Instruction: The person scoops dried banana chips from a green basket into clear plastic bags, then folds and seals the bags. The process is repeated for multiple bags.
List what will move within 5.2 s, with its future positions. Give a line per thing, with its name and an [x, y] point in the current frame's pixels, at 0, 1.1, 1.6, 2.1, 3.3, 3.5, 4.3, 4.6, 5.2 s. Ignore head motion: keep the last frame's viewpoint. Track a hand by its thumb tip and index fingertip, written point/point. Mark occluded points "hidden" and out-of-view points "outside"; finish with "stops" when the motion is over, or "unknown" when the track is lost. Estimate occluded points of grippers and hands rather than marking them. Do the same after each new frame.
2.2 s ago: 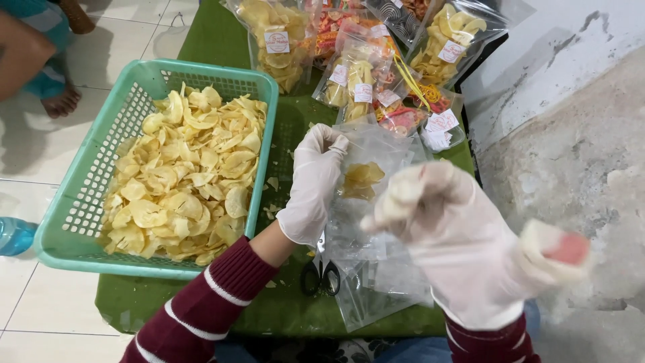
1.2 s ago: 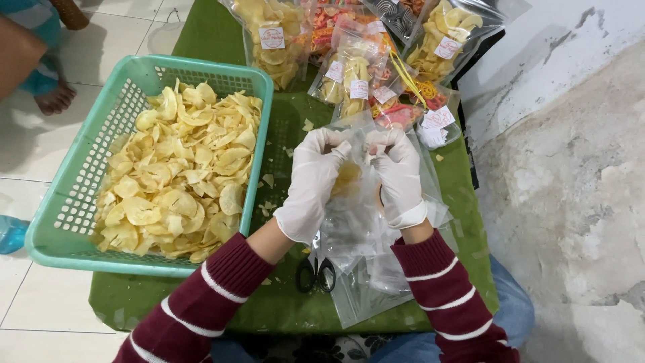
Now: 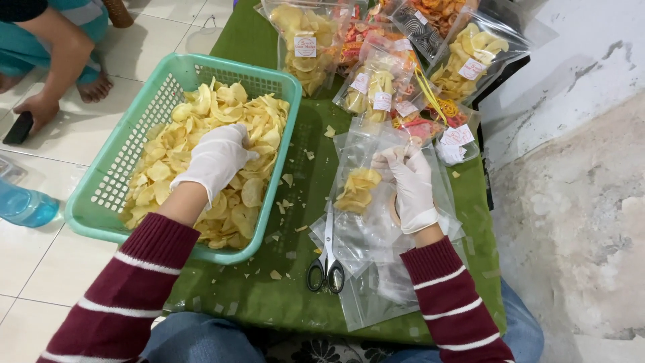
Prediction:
small handful of banana chips: hidden hidden hidden [238, 112] [238, 92] [301, 91] [379, 126] [380, 135] [390, 135]
left hand: [256, 160]/[243, 147] [266, 137]/[250, 118] [252, 131]/[244, 124] [242, 123]/[235, 116] [238, 99]/[237, 92] [295, 91]/[296, 86] [371, 122]/[372, 118] [374, 131]/[368, 125] [378, 129]/[382, 123]
right hand: [387, 150]/[400, 159] [385, 151]/[395, 160] [385, 150]/[393, 159] [385, 150]/[393, 159] [385, 151]/[389, 158] [385, 151]/[390, 157] [377, 155]/[388, 152] [386, 148]/[406, 129] [373, 133]/[379, 117]

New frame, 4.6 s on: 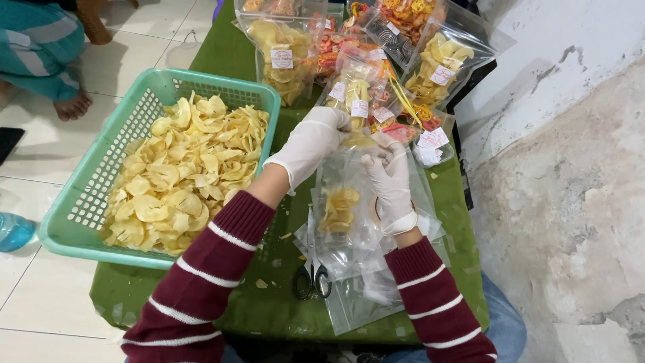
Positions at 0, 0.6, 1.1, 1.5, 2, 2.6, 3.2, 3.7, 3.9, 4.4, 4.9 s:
clear plastic bag with a few banana chips: [345, 194] [349, 191] [349, 187] [348, 187] [348, 188] [349, 187] [365, 158] [355, 160] [352, 158] stops
small handful of banana chips: [358, 141] [366, 141] [368, 134] [370, 134] [372, 134] [375, 133] [389, 123] [376, 133] [381, 126] [374, 137] [362, 145]
left hand: [352, 138]/[346, 132] [356, 135]/[359, 130] [349, 131]/[351, 127] [354, 127]/[350, 127] [357, 126]/[351, 122] [358, 115]/[327, 102] [381, 184]/[341, 114] [364, 164]/[314, 113] [354, 160]/[319, 110] [352, 168]/[328, 114] [354, 171]/[333, 116]
right hand: [362, 153]/[380, 134] [348, 139]/[354, 124] [347, 127]/[354, 120] [352, 130]/[356, 124] [353, 128]/[357, 122] [358, 128]/[362, 122] [387, 114]/[394, 110] [361, 120]/[368, 110] [377, 116]/[382, 108] [366, 128]/[375, 120] [363, 138]/[360, 129]

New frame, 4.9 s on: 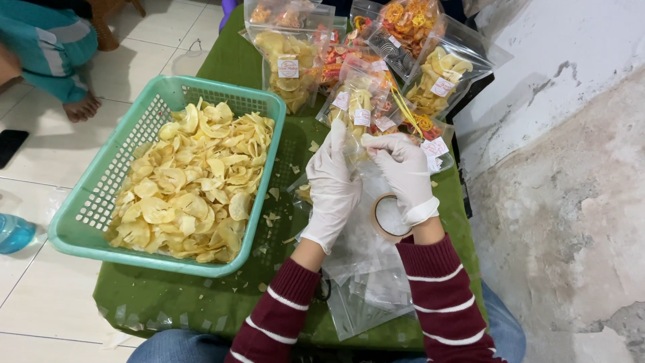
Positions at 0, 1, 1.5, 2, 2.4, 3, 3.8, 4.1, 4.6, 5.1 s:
clear plastic bag with a few banana chips: [351, 164] [305, 153] [306, 157] [310, 155] [319, 157] [321, 158] [345, 170] [348, 167] [347, 161] [345, 162]
left hand: [356, 177]/[337, 124] [320, 138]/[250, 111] [316, 145]/[249, 112] [324, 150]/[258, 114] [351, 151]/[276, 109] [352, 152]/[277, 110] [334, 153]/[332, 157] [333, 151]/[330, 155] [335, 156]/[333, 155] [335, 157]/[332, 157]
right hand: [366, 145]/[364, 136] [337, 187]/[336, 175] [330, 210]/[332, 205] [342, 176]/[332, 166] [374, 132]/[366, 117] [353, 153]/[350, 135] [373, 146]/[369, 154] [378, 146]/[374, 152] [377, 146]/[371, 154] [371, 147]/[365, 155]

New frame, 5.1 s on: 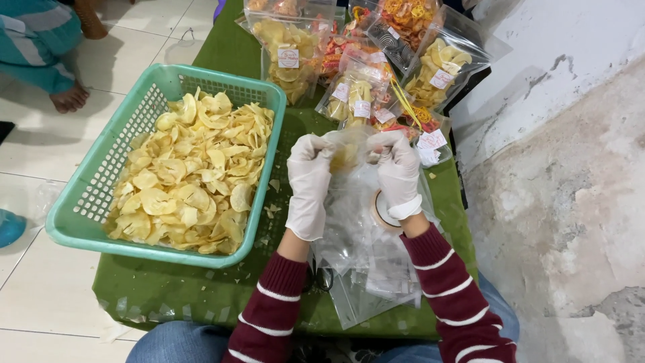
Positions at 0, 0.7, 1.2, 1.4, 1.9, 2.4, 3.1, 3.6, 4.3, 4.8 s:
clear plastic bag with a few banana chips: [348, 153] [346, 156] [342, 158] [337, 161] [351, 144] [365, 131] [359, 125] [356, 129] [350, 130] [354, 124]
left hand: [337, 148]/[335, 148] [331, 141]/[330, 144] [342, 135]/[331, 124] [355, 152]/[344, 140] [335, 145]/[337, 142] [366, 168]/[346, 132] [358, 160]/[346, 139] [338, 148]/[340, 142] [333, 143]/[334, 139] [341, 147]/[334, 141]
right hand: [375, 137]/[369, 146] [371, 140]/[367, 147] [358, 153]/[355, 151] [354, 154]/[354, 152] [366, 147]/[362, 149] [380, 137]/[377, 139] [369, 145]/[371, 145] [368, 146]/[369, 148] [357, 149]/[364, 153] [359, 148]/[366, 151]

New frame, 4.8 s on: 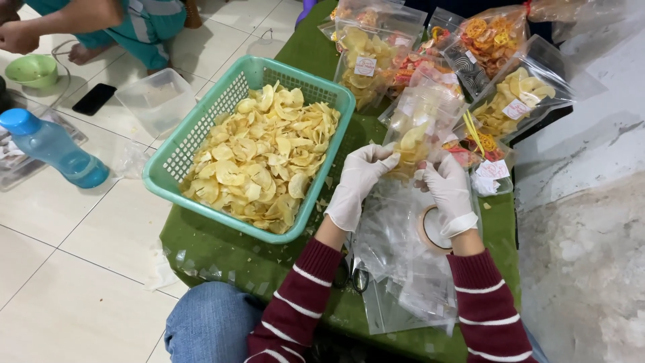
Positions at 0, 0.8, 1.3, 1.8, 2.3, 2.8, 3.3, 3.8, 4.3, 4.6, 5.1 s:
clear plastic bag with a few banana chips: [418, 136] [436, 126] [420, 135] [415, 135] [409, 138] [405, 140] [405, 141] [405, 141] [404, 143] [406, 141] [411, 140]
small handful of banana chips: hidden hidden hidden hidden hidden hidden hidden hidden [310, 169] [335, 114] [392, 71]
left hand: [402, 156]/[395, 149] [433, 129]/[399, 62] [361, 109]/[352, 97] [268, 148]/[273, 133] [297, 148]/[311, 125] [293, 151]/[296, 135] [306, 152]/[308, 142] [301, 197]/[318, 162] [303, 182]/[314, 163] [327, 121]/[335, 108] [366, 81]/[388, 60]
right hand: [419, 161]/[424, 164] [426, 171]/[432, 167] [425, 166]/[430, 167] [414, 172]/[419, 166] [413, 168]/[416, 167] [412, 168]/[415, 168] [411, 167]/[414, 167] [410, 168]/[413, 167] [409, 167]/[411, 170] [411, 167]/[419, 171] [421, 168]/[425, 167]

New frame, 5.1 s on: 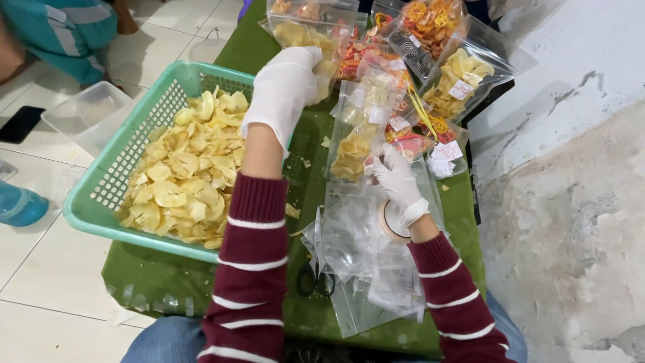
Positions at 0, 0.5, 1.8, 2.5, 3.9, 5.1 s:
clear plastic bag with a few banana chips: [358, 136] [355, 136] [350, 138] [372, 139] [374, 155] [363, 171]
small handful of banana chips: [324, 69] [334, 79] [341, 117] hidden hidden hidden
left hand: [298, 83]/[319, 57] [329, 68]/[330, 60] [347, 95]/[339, 102] [380, 117]/[372, 112] [378, 175]/[378, 155] [372, 176]/[381, 165]
right hand: [371, 163]/[374, 162] [364, 171]/[371, 168] [362, 167]/[363, 169] [378, 160]/[375, 153] [435, 127]/[440, 125] [377, 180]/[380, 161]

